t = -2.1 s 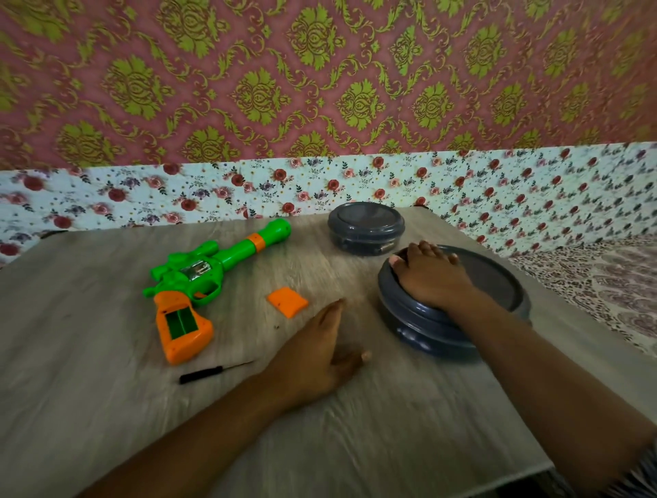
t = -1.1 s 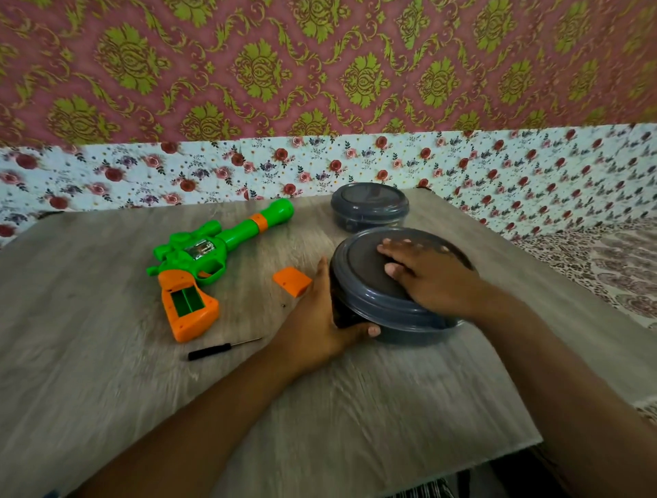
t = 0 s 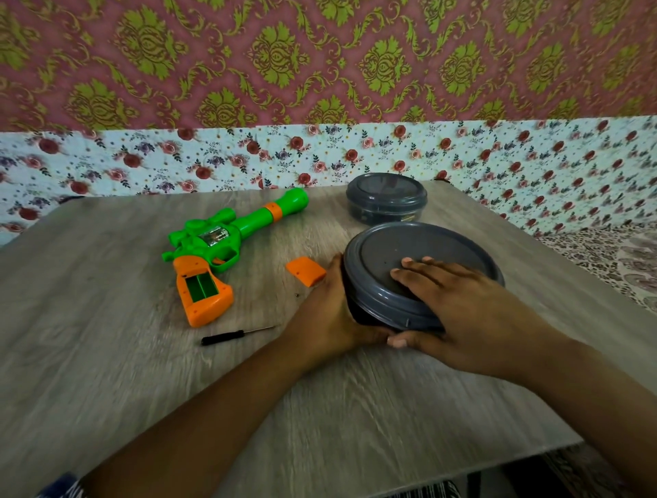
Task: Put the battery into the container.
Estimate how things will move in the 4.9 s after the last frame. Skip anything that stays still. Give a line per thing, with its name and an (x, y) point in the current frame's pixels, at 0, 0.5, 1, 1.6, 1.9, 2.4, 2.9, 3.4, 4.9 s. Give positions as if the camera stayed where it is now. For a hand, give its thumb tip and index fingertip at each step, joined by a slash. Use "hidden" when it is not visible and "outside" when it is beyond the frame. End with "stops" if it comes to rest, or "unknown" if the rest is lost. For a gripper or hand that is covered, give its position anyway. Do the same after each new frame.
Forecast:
large gray container base: (419, 306) (421, 308) (431, 296) stops
large gray container lid: (423, 269) (427, 269) (445, 221) (454, 237) (463, 238) stops
left hand: (402, 333)/(362, 245) (398, 339)/(341, 243) (405, 337)/(384, 246) (402, 279)/(389, 290) (379, 279)/(367, 255) (375, 287)/(376, 265) (378, 284)/(376, 268) (379, 278)/(381, 259) (317, 331)/(308, 248)
right hand: (388, 341)/(386, 266) (392, 301)/(415, 284) (437, 232)/(437, 193) (450, 262)/(450, 223) (450, 300)/(442, 293) (434, 299)/(430, 298) (440, 302)/(416, 273) (427, 290)/(413, 286) (308, 299)/(307, 271)

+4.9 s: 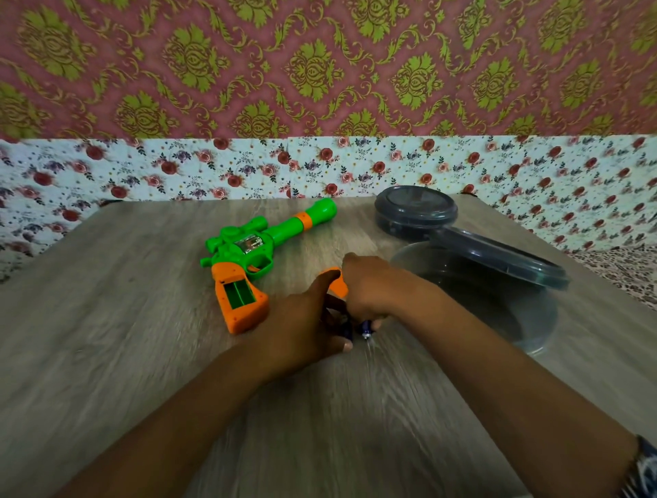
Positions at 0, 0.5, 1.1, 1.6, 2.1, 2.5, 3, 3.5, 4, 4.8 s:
large gray container base: (477, 301) (477, 301) (477, 301) (477, 301) (477, 301) (477, 301) (481, 324) (480, 333) (476, 335) (485, 310)
large gray container lid: (500, 257) (500, 257) (503, 253) (487, 260) (476, 279) (477, 284) (475, 283) (468, 286) (469, 292) (488, 270)
left hand: (354, 343)/(346, 260) (364, 339)/(342, 261) (386, 340)/(371, 271) (407, 344)/(392, 278) (411, 337)/(396, 284) (421, 337)/(398, 246) (429, 327)/(431, 278) (430, 332)/(435, 278) (436, 334)/(436, 281) (472, 316)/(449, 244)
right hand: (346, 311)/(343, 283) (352, 295)/(346, 284) (444, 253)/(455, 213) (469, 270)/(469, 253) (428, 300)/(437, 267) (417, 334)/(434, 263) (424, 352)/(433, 266) (485, 225)/(503, 238) (487, 229)/(496, 242) (468, 261)/(478, 276)

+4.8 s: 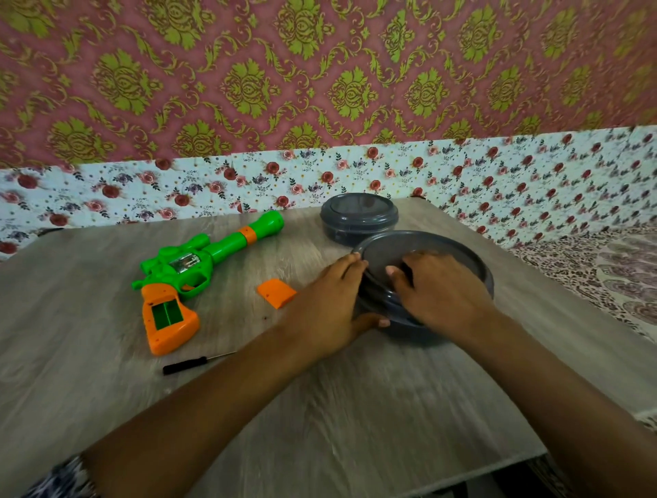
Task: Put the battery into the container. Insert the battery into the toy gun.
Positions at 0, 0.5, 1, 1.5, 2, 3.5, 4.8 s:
green and orange toy gun: (189, 266) (189, 266) (189, 266) (184, 263) (226, 234) (225, 235) (232, 233)
large gray container base: (420, 308) (439, 287) (447, 282) stops
large gray container lid: (423, 269) (443, 249) stops
purple AA battery: (319, 327) (319, 327) (319, 327) (319, 327) (307, 262) (202, 291) (212, 286)
left hand: (391, 315)/(370, 248) (420, 288)/(400, 238) (231, 297)/(184, 246) (194, 297)/(163, 327) (203, 252)/(211, 271) (182, 252)/(202, 262) (184, 248)/(211, 258)
right hand: (386, 263)/(401, 275) (427, 241)/(427, 246) (319, 333)/(319, 287) (314, 343)/(317, 319) (300, 287)/(304, 250) (216, 288)/(213, 291) (286, 347)/(288, 317)

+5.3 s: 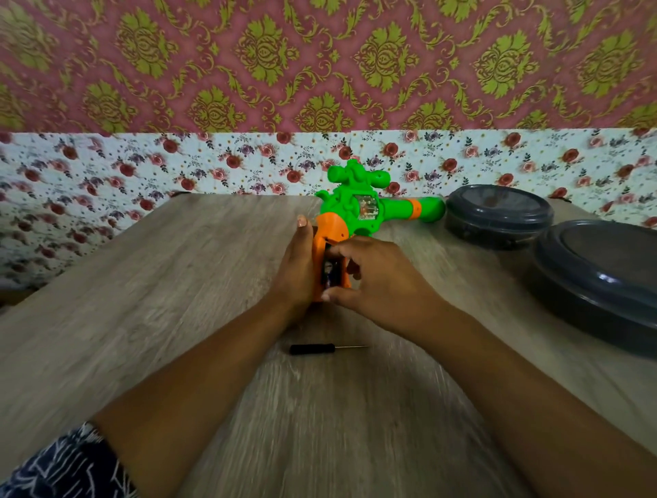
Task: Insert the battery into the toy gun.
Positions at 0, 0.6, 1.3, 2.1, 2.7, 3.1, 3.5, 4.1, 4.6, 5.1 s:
green and orange toy gun: (359, 212) (355, 213) (367, 213) (374, 216) (363, 216) (356, 218) (355, 216) (360, 213) (365, 213) (358, 216)
purple AA battery: (452, 337) (452, 337) hidden hidden (450, 341) (393, 273) (342, 263) (343, 263) (343, 269) (346, 274)
purple AA battery: (330, 270) (326, 265) (335, 265) (354, 275) hidden hidden hidden hidden hidden (337, 274)
left hand: (307, 210)/(344, 239) (313, 212)/(339, 239) (317, 210)/(341, 231) (350, 255)/(353, 258) (343, 248)/(345, 250) (331, 247)/(338, 245) (342, 246)/(346, 255) (334, 242)/(347, 249) (333, 228)/(350, 245) (335, 251)/(343, 251)
right hand: (316, 290)/(322, 255) (337, 285)/(324, 275) (335, 282)/(347, 266) (354, 247)/(370, 255) (429, 342)/(450, 325) (389, 251)/(389, 254) (332, 281)/(338, 273) (348, 284)/(346, 282) (350, 278)/(342, 275) (413, 272)/(396, 252)

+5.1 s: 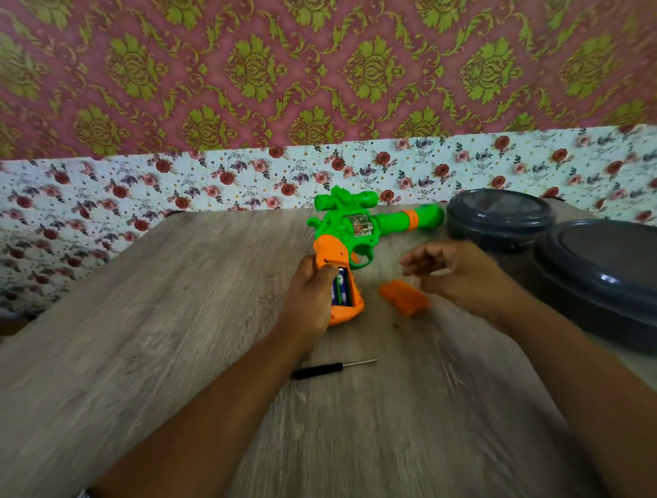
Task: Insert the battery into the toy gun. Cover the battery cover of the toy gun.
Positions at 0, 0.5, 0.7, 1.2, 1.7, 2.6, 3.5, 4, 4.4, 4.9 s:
green and orange toy gun: (354, 228) (358, 227) (360, 228) (363, 230) (363, 228) (357, 228) (351, 230) (367, 227) (375, 227) (381, 228)
orange battery cover: (403, 297) (406, 297) (402, 272) (334, 290) (337, 288) (342, 286) (335, 286) (345, 292) (353, 291) (356, 293)
tiny dark screw: (395, 327) (395, 327) (395, 327) (395, 327) (395, 327) (395, 327) (391, 324) (353, 291) (352, 284) (358, 284)
left hand: (333, 264)/(341, 264) (340, 259)/(348, 257) (326, 242)/(340, 248) (317, 232)/(353, 248) (325, 255)/(353, 262) (327, 255)/(340, 248) (322, 256)/(331, 251) (329, 262)/(335, 243) (339, 260)/(333, 235) (348, 261)/(340, 233)
right hand: (412, 281)/(394, 262) (413, 311)/(391, 277) (399, 288)/(396, 251) (340, 316)/(330, 275) (345, 301)/(336, 273) (372, 282)/(346, 269) (387, 321)/(385, 320) (346, 293)/(352, 295) (349, 282)/(351, 287) (350, 284)/(364, 285)

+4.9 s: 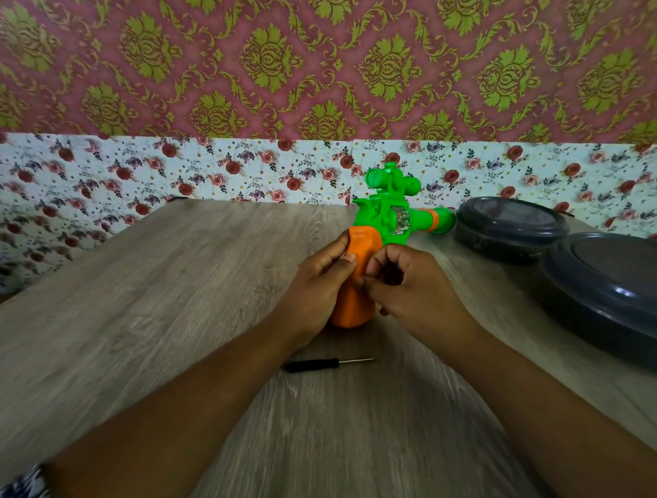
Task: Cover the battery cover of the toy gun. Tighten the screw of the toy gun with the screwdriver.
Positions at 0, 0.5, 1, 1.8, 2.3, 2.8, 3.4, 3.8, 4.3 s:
green and orange toy gun: (389, 223) (388, 223) (373, 221) (368, 221) (373, 222) stops
small black screwdriver: (328, 363) (328, 363) (320, 371) (398, 245) (383, 251) (381, 251) (377, 256) (377, 259) (378, 265)
tiny dark screw: (361, 278) (357, 276) (342, 275) stops
left hand: (352, 255)/(346, 226) (349, 252)/(344, 229) (332, 253)/(330, 236) (349, 269)/(344, 234) (337, 256)/(340, 235) (343, 257)/(347, 233) (340, 259)/(341, 234) stops
right hand: (353, 278)/(369, 279) (350, 276)/(375, 280) (317, 369)/(319, 352) (395, 244)/(388, 242) (372, 251)/(371, 251) (369, 246)/(367, 248) (369, 257)/(358, 258) (373, 247)/(390, 265) (360, 257)/(395, 270)

